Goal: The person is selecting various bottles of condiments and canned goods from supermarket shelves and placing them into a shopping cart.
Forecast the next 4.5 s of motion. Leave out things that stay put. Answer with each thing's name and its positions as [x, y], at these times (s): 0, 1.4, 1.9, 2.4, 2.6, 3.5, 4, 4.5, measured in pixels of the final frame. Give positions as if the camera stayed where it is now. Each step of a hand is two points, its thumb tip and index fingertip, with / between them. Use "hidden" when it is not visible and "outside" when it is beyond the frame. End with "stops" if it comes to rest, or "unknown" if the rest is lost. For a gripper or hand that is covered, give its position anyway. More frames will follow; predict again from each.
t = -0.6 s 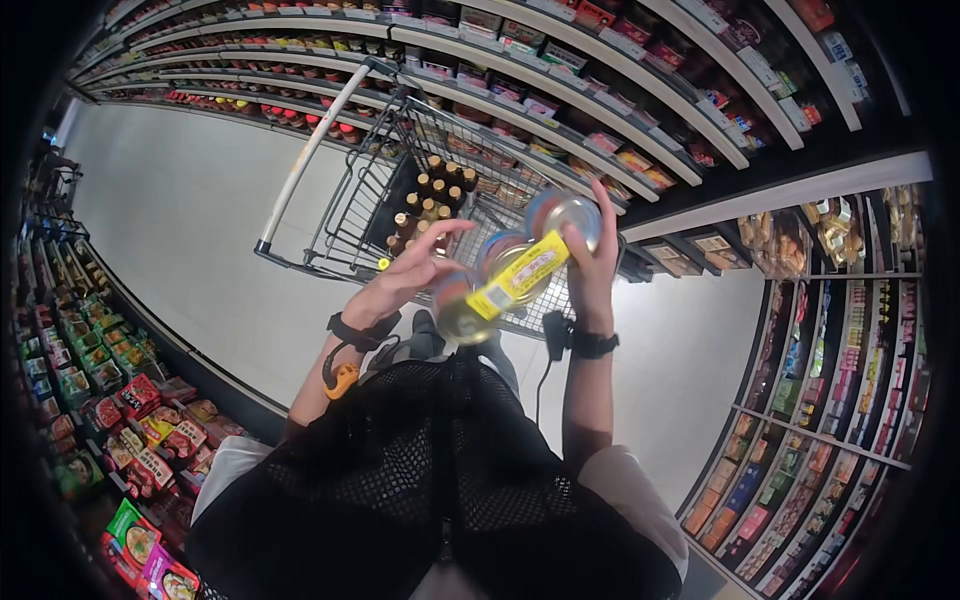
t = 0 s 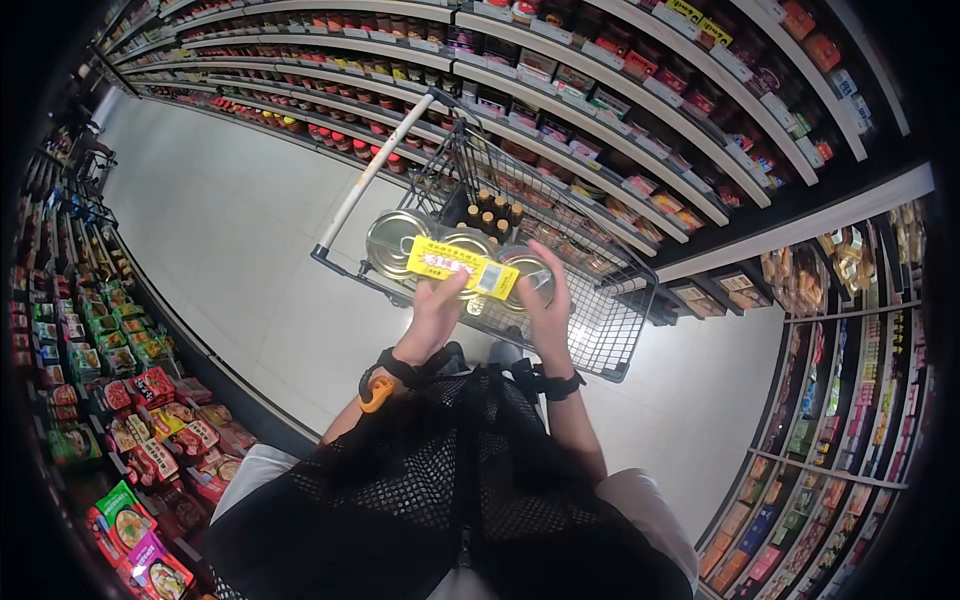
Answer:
three-pack of cans with yellow label: [462, 262] [507, 267] [514, 270] [527, 275] [525, 276] [577, 272] [574, 256] [567, 246]
left hand: [465, 277]/[468, 251] [445, 249]/[465, 249] [457, 249]/[469, 241] [477, 300]/[471, 255] [476, 299]/[469, 254] [505, 264]/[522, 248] [525, 239]/[514, 228] [496, 217]/[507, 256]
right hand: [529, 276]/[539, 245] [583, 276]/[574, 257] [591, 278]/[581, 262] [602, 277]/[595, 254] [594, 278]/[595, 253] [625, 278]/[631, 229] [620, 274]/[620, 237] [620, 267]/[595, 281]

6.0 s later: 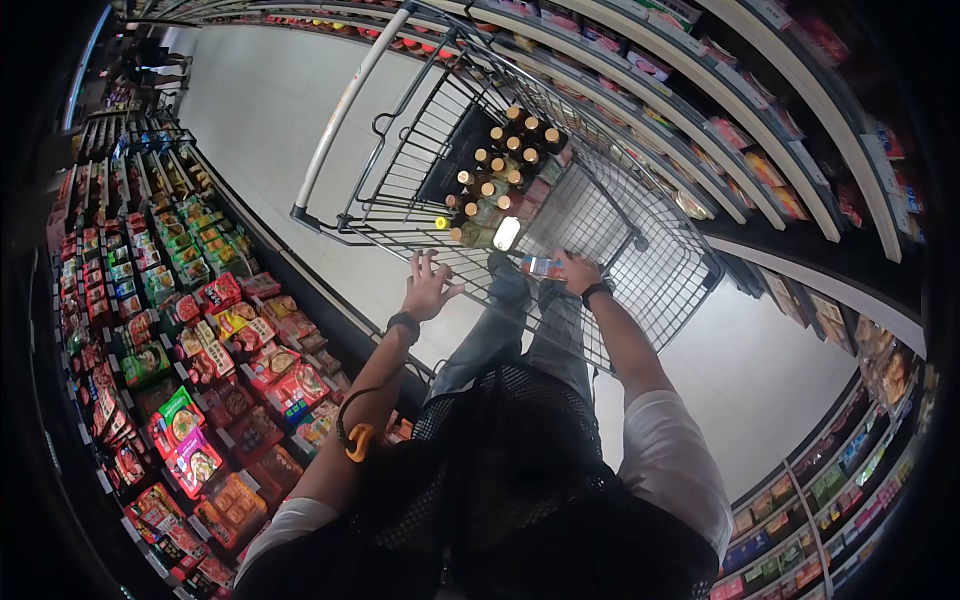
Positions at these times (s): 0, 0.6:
right hand: [567, 282]/[557, 254] [536, 265]/[528, 248]

